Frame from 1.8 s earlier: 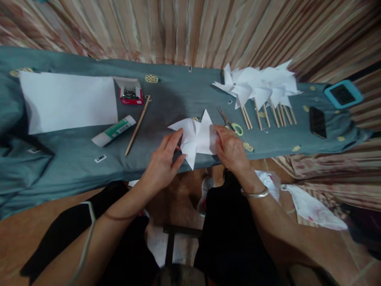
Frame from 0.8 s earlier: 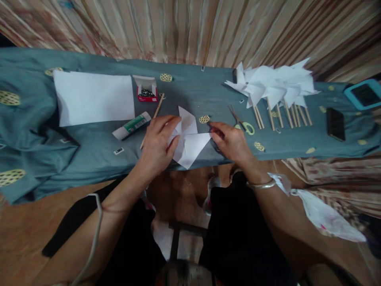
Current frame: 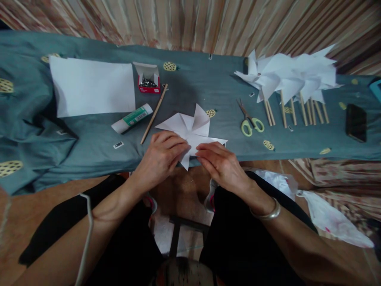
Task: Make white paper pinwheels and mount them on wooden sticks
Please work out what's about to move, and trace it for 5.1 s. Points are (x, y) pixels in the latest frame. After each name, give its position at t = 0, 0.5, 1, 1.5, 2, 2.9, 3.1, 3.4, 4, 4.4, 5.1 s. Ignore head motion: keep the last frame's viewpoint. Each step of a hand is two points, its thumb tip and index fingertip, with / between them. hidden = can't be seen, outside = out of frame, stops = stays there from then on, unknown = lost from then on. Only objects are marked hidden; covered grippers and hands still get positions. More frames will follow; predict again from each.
left hand: (185, 153)/(192, 148) (185, 151)/(192, 145) (189, 157)/(197, 148) (190, 158)/(198, 149) (191, 158)/(197, 148) (193, 157)/(197, 149) (193, 157)/(197, 148) (193, 157)/(196, 148) (193, 157)/(198, 151) (171, 136)/(181, 125) (251, 197)/(263, 173)
right hand: (200, 158)/(193, 156) (198, 148)/(197, 142) (198, 147)/(193, 142) (197, 147)/(191, 144) (198, 148)/(192, 143) (204, 144)/(193, 136) (203, 145)/(192, 137) (201, 145)/(190, 138) (198, 143)/(188, 140) (197, 142)/(187, 140) (193, 140)/(187, 140)

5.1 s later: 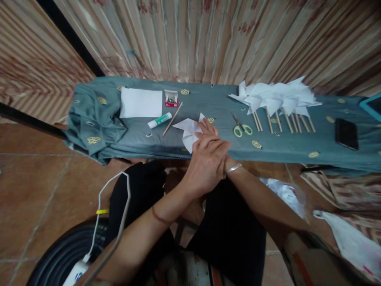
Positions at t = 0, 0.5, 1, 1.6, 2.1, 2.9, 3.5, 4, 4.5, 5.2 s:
white paper pinwheel: (196, 133) (195, 133) (193, 128) (194, 130) (193, 129) (192, 129) (192, 129) (191, 130) (192, 125) (195, 129)
left hand: (223, 155)/(232, 144) (190, 103)/(196, 95) (186, 117)/(193, 114) (190, 136)/(193, 136) (189, 131)/(192, 129) (187, 125)/(192, 123) (187, 122)/(191, 121) (183, 119)/(187, 117) (183, 120)/(186, 119) (192, 132)/(195, 135)
right hand: (197, 137)/(193, 137) (197, 134)/(192, 137) (198, 136)/(190, 135) (199, 135)/(193, 132) (197, 136)/(188, 129) (200, 136)/(191, 130) (200, 135)/(191, 131) (200, 134)/(193, 135) (205, 132)/(198, 128) (200, 134)/(198, 136)

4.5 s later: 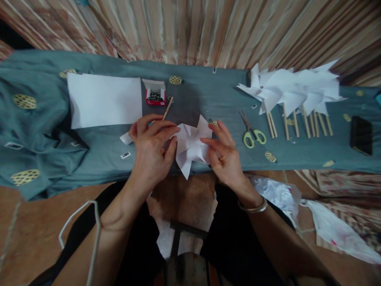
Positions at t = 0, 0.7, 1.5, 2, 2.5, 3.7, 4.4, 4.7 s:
left hand: (178, 138)/(183, 134) (191, 151)/(195, 152) (193, 154)/(197, 155) (192, 154)/(196, 156) (191, 153)/(198, 153) (194, 155)/(197, 150) (196, 158)/(197, 160) (196, 158)/(195, 162)
right hand: (211, 149)/(200, 144) (203, 152)/(200, 154) (201, 150)/(199, 152) (198, 155)/(200, 155) (202, 154)/(203, 157) (200, 154)/(200, 156) (201, 146)/(195, 140) (203, 145)/(197, 143)

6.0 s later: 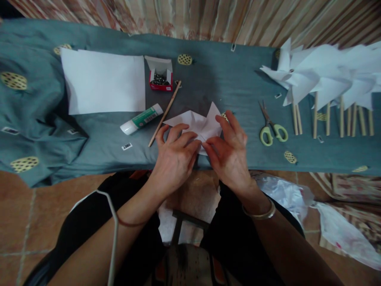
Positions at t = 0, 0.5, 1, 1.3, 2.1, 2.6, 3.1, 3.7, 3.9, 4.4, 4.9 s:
white paper pinwheel: (201, 136) (201, 136) (200, 136) (197, 137) (202, 142) (206, 166) (218, 160) stops
left hand: (197, 149)/(203, 148) (197, 150)/(204, 149) (195, 147)/(202, 143) (185, 141)/(185, 114) (173, 147)/(177, 145) (208, 163)/(202, 166) (220, 163)/(214, 155) (222, 166)/(214, 154) (222, 167)/(214, 155) (223, 169)/(214, 161) (223, 168)/(214, 157)
right hand: (206, 143)/(200, 143) (204, 143)/(197, 144) (202, 144)/(199, 145) (205, 148)/(205, 151) (216, 160)/(213, 161) (223, 195)/(220, 195) (226, 180)/(224, 180) (222, 173)/(224, 175) stops

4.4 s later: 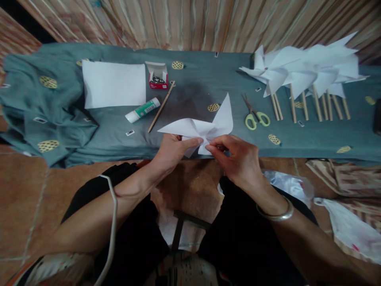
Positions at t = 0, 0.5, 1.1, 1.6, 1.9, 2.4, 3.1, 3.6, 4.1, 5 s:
white paper pinwheel: (204, 137) (204, 137) (200, 133) (188, 116) (185, 111) (159, 99) (62, 68) (47, 61) (50, 62) (193, 95)
left hand: (207, 139)/(201, 135) (207, 138)/(200, 132) (203, 135)/(199, 129) (191, 116)/(183, 113) (188, 108)/(177, 108) (155, 91)/(150, 93) (64, 69)/(53, 61) (44, 58)/(40, 54) (49, 60)/(43, 51) (195, 94)/(183, 93)
right hand: (208, 146)/(210, 149) (208, 146)/(210, 149) (204, 148)/(210, 152) (235, 119)/(234, 118) (237, 103)/(228, 111) (212, 98)/(207, 106) (157, 83)/(156, 86) (154, 78)/(155, 80) (153, 76)/(150, 79) (270, 95)/(259, 102)

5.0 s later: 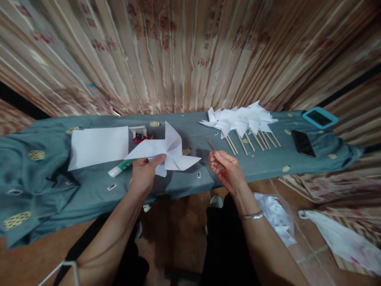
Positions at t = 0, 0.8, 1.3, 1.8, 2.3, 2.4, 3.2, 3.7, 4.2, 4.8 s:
white paper pinwheel: (166, 154) (181, 156) (183, 159) (185, 161) stops
left hand: (167, 155)/(159, 153) (182, 158)/(180, 157) (183, 161)/(181, 160) (186, 163)/(184, 161) (187, 164)/(186, 164) (187, 165)/(186, 163) (188, 164)/(185, 165) (187, 165)/(185, 162) stops
right hand: (213, 153)/(211, 154) (187, 169)/(182, 171) (188, 167)/(184, 168) (191, 166)/(189, 168) (191, 166)/(190, 167) (192, 167)/(190, 167) (190, 167)/(191, 167) (189, 166)/(190, 167) (186, 166)/(207, 139) (188, 165)/(201, 140)

